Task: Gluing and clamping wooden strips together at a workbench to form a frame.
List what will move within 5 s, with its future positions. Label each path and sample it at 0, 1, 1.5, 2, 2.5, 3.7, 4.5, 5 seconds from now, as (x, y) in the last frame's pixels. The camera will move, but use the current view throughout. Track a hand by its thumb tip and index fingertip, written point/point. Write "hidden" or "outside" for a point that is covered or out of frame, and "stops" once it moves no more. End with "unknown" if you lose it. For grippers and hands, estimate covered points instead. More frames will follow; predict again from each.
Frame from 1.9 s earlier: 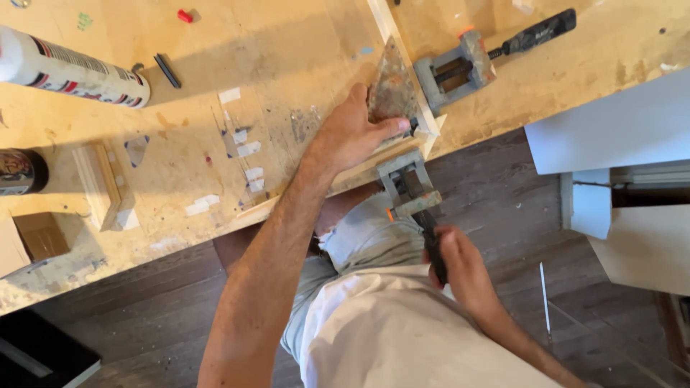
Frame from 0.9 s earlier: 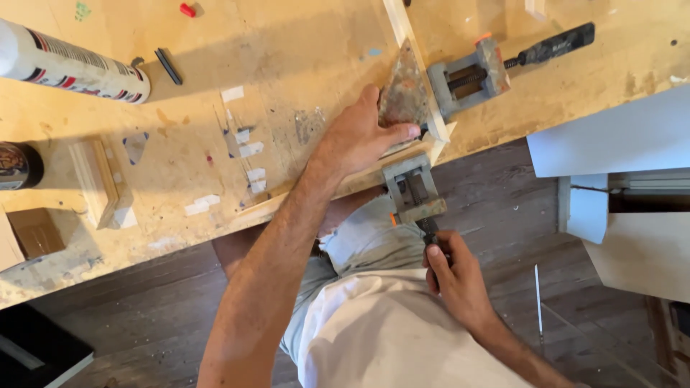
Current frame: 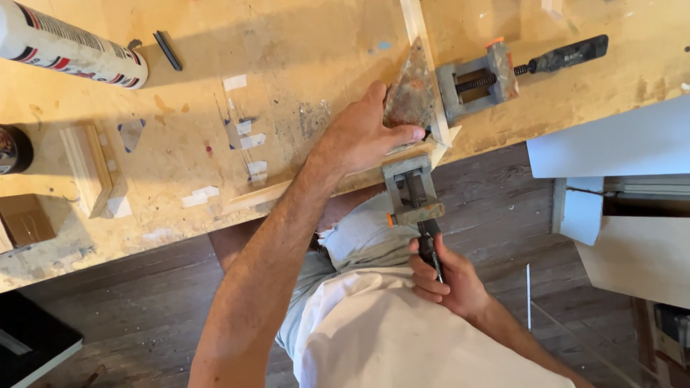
gray metal corner clamp with two black screw handles: (413, 102) (405, 107) (391, 112) (391, 114) (385, 101) (379, 101) (382, 103) (385, 100)
long thin mitered wooden strip: (354, 176) (354, 176) (354, 176) (336, 170) (320, 167) (307, 172) stops
left hand: (424, 135)/(392, 113) (411, 141)/(385, 117) (395, 145)/(375, 116) (339, 183)/(327, 171) (342, 177)/(327, 138) (390, 191)/(414, 193) (389, 223)/(411, 167) (389, 212)/(377, 189)
right hand: (439, 239)/(411, 251) (398, 245)/(407, 261) (412, 242)/(398, 254) (407, 240)/(402, 244) (422, 224)/(397, 223) (418, 247)/(407, 241) (419, 251)/(406, 251) (421, 234)/(395, 238)

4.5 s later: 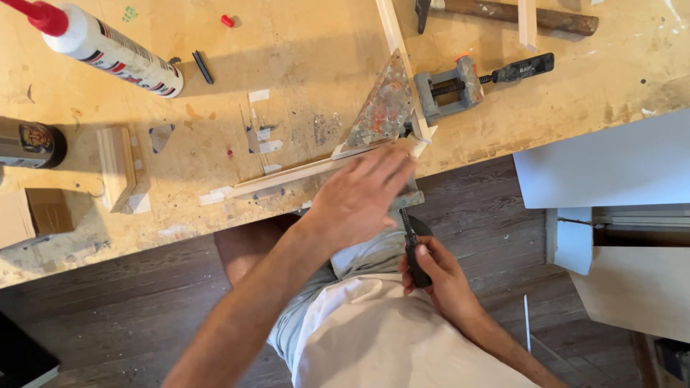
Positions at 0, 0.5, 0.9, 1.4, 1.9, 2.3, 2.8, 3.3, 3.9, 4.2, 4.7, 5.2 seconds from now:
gray metal corner clamp with two black screw handles: (387, 112) (389, 112) (391, 106) (395, 100) stops
long thin mitered wooden strip: (323, 166) (323, 166) (323, 166) (323, 166) (323, 166) (323, 166) (284, 165) (295, 162) (309, 158) (311, 154) (324, 166) (289, 190)
long thin mitered wooden strip: (392, 32) (392, 32) (392, 32) (392, 32) (392, 32) (392, 32) (392, 32) (392, 32) (397, 34) (394, 30) (390, 17) (390, 17)
short mitered wooden block: (116, 167) (116, 167) (116, 167) (116, 167) (100, 165) (439, 196) (354, 154) (370, 146) (388, 145) (395, 137) (407, 137) (391, 143)
left hand: (393, 217)/(413, 164) (393, 204)/(382, 184) (396, 206)/(393, 193) (246, 183)/(242, 168) (142, 187)/(132, 197) (408, 242)/(395, 220) (330, 174)/(330, 155) (325, 166)/(340, 149) (335, 160)/(362, 145) (343, 159)/(377, 140) (355, 166)/(388, 143) (340, 174)/(346, 145)
right hand: (419, 247)/(407, 249) (420, 233)/(396, 238) (413, 234)/(398, 244) (447, 221)/(409, 232) (482, 223)/(469, 224) (413, 228)/(417, 196) (371, 149)/(356, 142) (388, 152)/(375, 123) (396, 38)/(409, 45) (394, 28)/(403, 25) (436, 148)/(438, 132) (425, 127)/(405, 138)

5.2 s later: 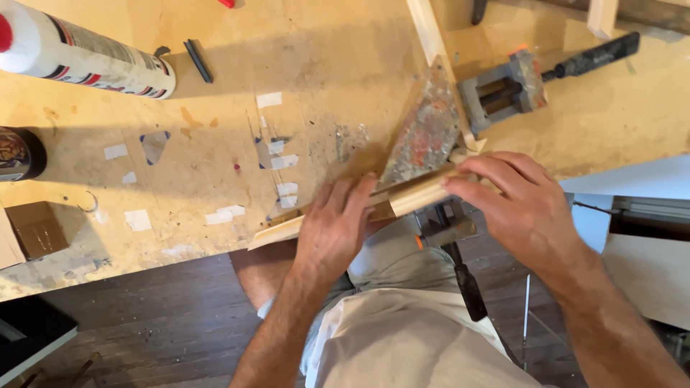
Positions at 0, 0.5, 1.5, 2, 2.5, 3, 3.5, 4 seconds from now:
long thin mitered wooden strip: (304, 224) (360, 196) (303, 189) (309, 181) stops
short mitered wooden block: (431, 191) (447, 192) (455, 191) (452, 191) (427, 183) (421, 179) (436, 180) (436, 181)
left hand: (362, 205)/(371, 177) (346, 199)/(388, 172) (359, 185)/(392, 157) (368, 176)/(397, 151) (366, 174)/(396, 146) (365, 175)/(396, 145) (365, 172)/(396, 145) (367, 172)/(399, 151)
right hand: (474, 174)/(448, 184) (449, 200)/(436, 198) (488, 185)/(464, 190) (492, 179)/(457, 190) (447, 173)/(424, 179) (438, 164)/(424, 171) (477, 163)/(441, 174) (461, 164)/(442, 177)

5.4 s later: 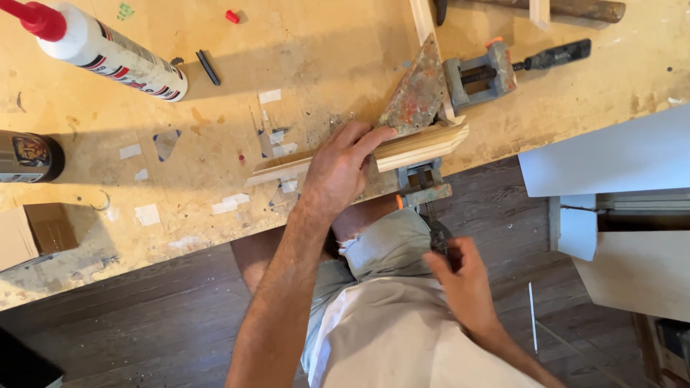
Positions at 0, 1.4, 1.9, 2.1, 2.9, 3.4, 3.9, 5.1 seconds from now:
gray metal corner clamp with two black screw handles: (418, 97) (418, 97) (426, 84) (421, 87) (418, 89) (428, 109) (404, 138) (378, 160)
long thin mitered wooden strip: (308, 165) (332, 163) (332, 163) (332, 163) (332, 163) (319, 170) (355, 180) (330, 198)
long thin mitered wooden strip: (424, 22) (424, 22) (424, 22) (424, 22) (424, 22) (443, 32) (419, 65) (392, 82)
short mitered wooden block: (422, 147) (422, 147) (422, 147) (422, 147) (422, 147) (423, 167) (404, 191) (386, 206)
left hand: (353, 163)/(391, 133) (378, 137)/(385, 103) (455, 106)/(407, 73) (449, 106)/(403, 55) (447, 109)/(398, 75) (456, 118)/(412, 75) (428, 152)/(413, 116) (415, 76)/(405, 62)
right hand: (440, 249)/(434, 253) (452, 218)/(470, 195) (424, 254)/(450, 241) (449, 244)/(449, 246) (433, 238)/(431, 239) (406, 247)/(415, 252) (513, 156)/(533, 122) (501, 120)/(503, 103)

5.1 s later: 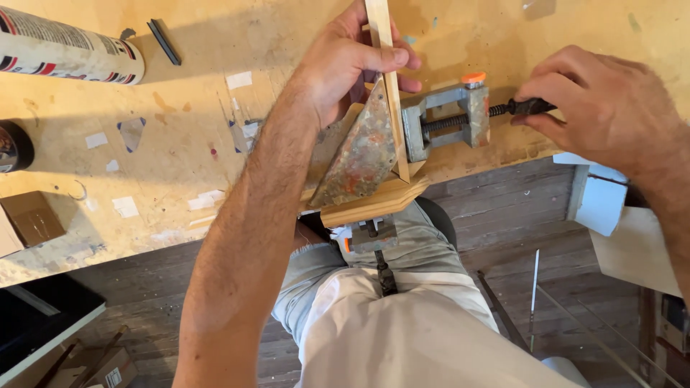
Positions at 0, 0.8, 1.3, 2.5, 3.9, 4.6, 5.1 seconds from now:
gray metal corner clamp with two black screw handles: (364, 153) (358, 154) (363, 154) (354, 161) (350, 164) (343, 166) (382, 178)
long thin mitered wooden strip: (305, 202) (305, 202) (305, 202) (292, 211) (288, 216) (287, 222) (242, 241)
long thin mitered wooden strip: (385, 56) (372, 60) (377, 59) (359, 67) (363, 66) (345, 70) (386, 67)
short mitered wooden block: (374, 203) (374, 203) (374, 203) (363, 210) (363, 215) (353, 218) (371, 231)
left hand: (407, 61)/(395, 41) (393, 64)/(375, 45) (398, 69)/(384, 51) (389, 172)/(377, 142) (370, 72)/(364, 57) (373, 184)/(352, 127) (395, 202)/(377, 148)
right hand: (520, 112)/(524, 93) (519, 110)/(521, 81) (519, 100)/(536, 105) (495, 106)/(524, 100) (470, 105)/(517, 112) (486, 119)/(518, 108) (509, 131)/(541, 125)

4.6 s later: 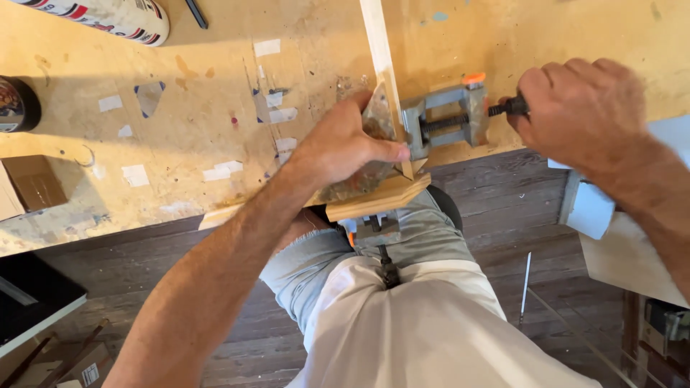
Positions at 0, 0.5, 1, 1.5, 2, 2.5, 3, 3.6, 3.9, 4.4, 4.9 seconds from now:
gray metal corner clamp with two black screw handles: (375, 145) (413, 159) (398, 115) (397, 106) (397, 121) (405, 116) (405, 128) (401, 104) (403, 104) (392, 111) (398, 100)
long thin mitered wooden strip: (317, 198) (269, 214) (331, 174) (361, 183) (360, 195) (368, 188) (366, 197) (361, 199) (359, 197) (358, 197) (356, 192)
long thin mitered wooden strip: (381, 54) (422, 53) (405, 10) (370, 20) (372, 25) (363, 16) (363, 16) (359, 13) (359, 10) stops
short mitered wooden block: (378, 199) (395, 213) (406, 169) (418, 161) (426, 164) (435, 155) (435, 155) (414, 169) (411, 167) (405, 171) (403, 165)
left hand: (413, 157)/(388, 107) (437, 174)/(415, 125) (433, 104)/(414, 72) (418, 76)/(394, 82) (333, 210)/(337, 212) (341, 205)/(344, 210) (344, 205)/(349, 209) (351, 200)/(354, 210) stops
right hand: (512, 109)/(545, 98) (532, 122)/(563, 118) (543, 60)/(564, 51) (523, 72)/(539, 64) (471, 246)/(472, 266) (469, 242)/(482, 236) (472, 250)/(488, 244) (426, 171)/(442, 130) (422, 174)/(442, 133) (509, 81)/(549, 58) (419, 110)/(494, 114)

